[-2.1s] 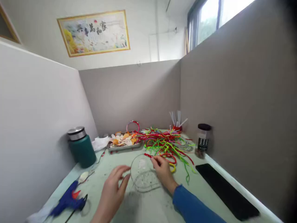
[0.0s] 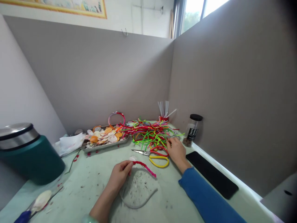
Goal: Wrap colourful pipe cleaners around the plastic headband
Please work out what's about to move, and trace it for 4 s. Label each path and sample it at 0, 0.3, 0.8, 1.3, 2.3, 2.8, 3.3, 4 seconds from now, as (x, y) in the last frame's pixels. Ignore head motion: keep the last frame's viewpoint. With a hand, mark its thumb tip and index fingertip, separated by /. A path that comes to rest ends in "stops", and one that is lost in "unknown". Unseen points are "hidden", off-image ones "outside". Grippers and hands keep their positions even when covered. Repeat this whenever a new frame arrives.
green pipe cleaner: (174, 151) (173, 149) (169, 154) (156, 170) (134, 165) (130, 159) (128, 158) (124, 159)
left hand: (135, 162)/(135, 167) (135, 161)/(136, 168) (136, 163)/(137, 167) (137, 164)/(139, 170) (133, 160)/(132, 166) (118, 155)/(117, 158) (115, 155)/(113, 156) (133, 159)/(136, 163)
right hand: (169, 142)/(167, 143) (171, 135)/(170, 139) (164, 138)/(165, 142) (148, 156)/(150, 158) (140, 169)/(140, 170) (147, 159)/(146, 161) (147, 160)/(148, 165) (141, 166)/(139, 166)

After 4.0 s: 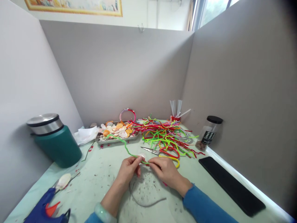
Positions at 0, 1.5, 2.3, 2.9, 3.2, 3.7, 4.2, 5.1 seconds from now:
green pipe cleaner: (134, 155) (136, 157) (138, 159) (139, 154) (139, 153) (140, 152) (143, 149) (146, 149)
left hand: (143, 156)/(145, 160) (135, 152)/(137, 153) (125, 150)/(126, 148) (125, 150)/(125, 149) (123, 150)/(123, 149) (123, 149)/(121, 148) (122, 149)/(122, 148) (131, 154)/(130, 161)
right hand: (151, 164)/(148, 164) (151, 164)/(150, 171) (158, 158)/(159, 165) (162, 151)/(162, 156) (163, 151)/(162, 156) (165, 149)/(164, 155) (168, 146)/(169, 153) (177, 140)/(176, 145)

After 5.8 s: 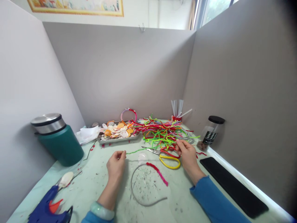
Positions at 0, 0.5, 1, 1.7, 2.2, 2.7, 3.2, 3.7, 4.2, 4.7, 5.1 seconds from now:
green pipe cleaner: (148, 148) (149, 148) (144, 146) (135, 157) (129, 156) (156, 141) (152, 138) (144, 141) (146, 139) (155, 140) (156, 139)
left hand: (126, 151)/(125, 155) (126, 151)/(126, 159) (120, 148)/(120, 148) (140, 155)/(143, 160) (139, 154)/(143, 157) (144, 166)/(147, 167) (144, 167)/(149, 168) (144, 167)/(147, 168) stops
right hand: (178, 140)/(177, 147) (179, 139)/(180, 146) (171, 143)/(172, 149) (156, 158)/(151, 157) (155, 160)/(151, 163) (158, 156)/(157, 156) (149, 159)/(151, 161) (146, 161)/(148, 164) (146, 160)/(147, 162) stops

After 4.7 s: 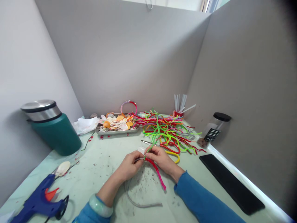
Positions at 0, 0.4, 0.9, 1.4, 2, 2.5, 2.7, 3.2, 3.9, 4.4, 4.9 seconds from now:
grey headband with red and pink wrapping: (143, 159) (144, 159) (145, 158) (145, 156) (142, 152) (138, 148) (138, 149) (140, 152) (141, 155) (140, 159) (140, 160)
green pipe cleaner: (155, 134) (156, 133) (159, 126) (166, 133) (175, 136) (179, 157) (174, 161) (175, 171) (178, 174) (182, 179) (180, 180)
left hand: (143, 160)/(145, 161) (145, 159)/(144, 163) (145, 159)/(146, 162) (145, 157)/(147, 154) (143, 153)/(144, 154) (140, 148)/(138, 151) (139, 148)/(138, 152) (142, 152)/(140, 157) (145, 156)/(143, 158) (146, 161)/(144, 162) (146, 163)/(144, 164)
right hand: (146, 155)/(145, 154) (146, 155)/(145, 155) (146, 153)/(149, 157) (147, 154)/(148, 156) (147, 152)/(148, 154) (144, 156)/(140, 152) (146, 154)/(141, 151) (145, 155)/(141, 152) (146, 156)/(144, 155) (141, 158)/(143, 158) (144, 160)/(143, 161)

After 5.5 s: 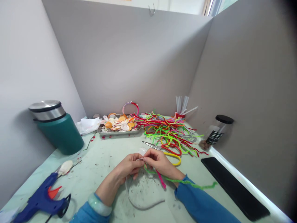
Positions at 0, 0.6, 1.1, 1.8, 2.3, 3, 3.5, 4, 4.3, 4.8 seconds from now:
green pipe cleaner: (176, 181) (171, 183) (169, 193) (159, 137) (161, 143) (163, 199) (171, 155) (172, 154) (153, 198) (152, 128)
left hand: (147, 162)/(145, 162) (147, 159)/(146, 154) (143, 161)/(145, 160) (144, 154)/(141, 159) (144, 154)/(143, 156) (145, 156)/(143, 155) (143, 154)/(141, 157) (144, 155)/(143, 157) (145, 157)/(143, 159) (144, 154)/(143, 156)

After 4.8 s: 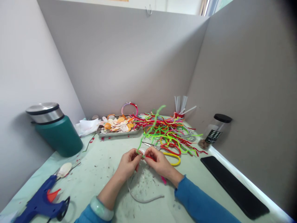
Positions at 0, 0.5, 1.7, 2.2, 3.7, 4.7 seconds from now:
grey headband with red and pink wrapping: (142, 156) (141, 155) (141, 157) (142, 159) (142, 152) (138, 149)
green pipe cleaner: (151, 128) (155, 130) (171, 167) (155, 145) (155, 143) (139, 153)
left hand: (144, 154)/(142, 156) (143, 153)/(142, 157) (145, 155)/(141, 157) (145, 155)/(143, 163) (142, 153)/(143, 155) (139, 150)/(139, 150)
right hand: (145, 158)/(145, 156) (147, 155)/(148, 157) (147, 159)/(146, 160) (147, 160)/(146, 160) (151, 148)/(148, 154) (144, 161)/(141, 159)

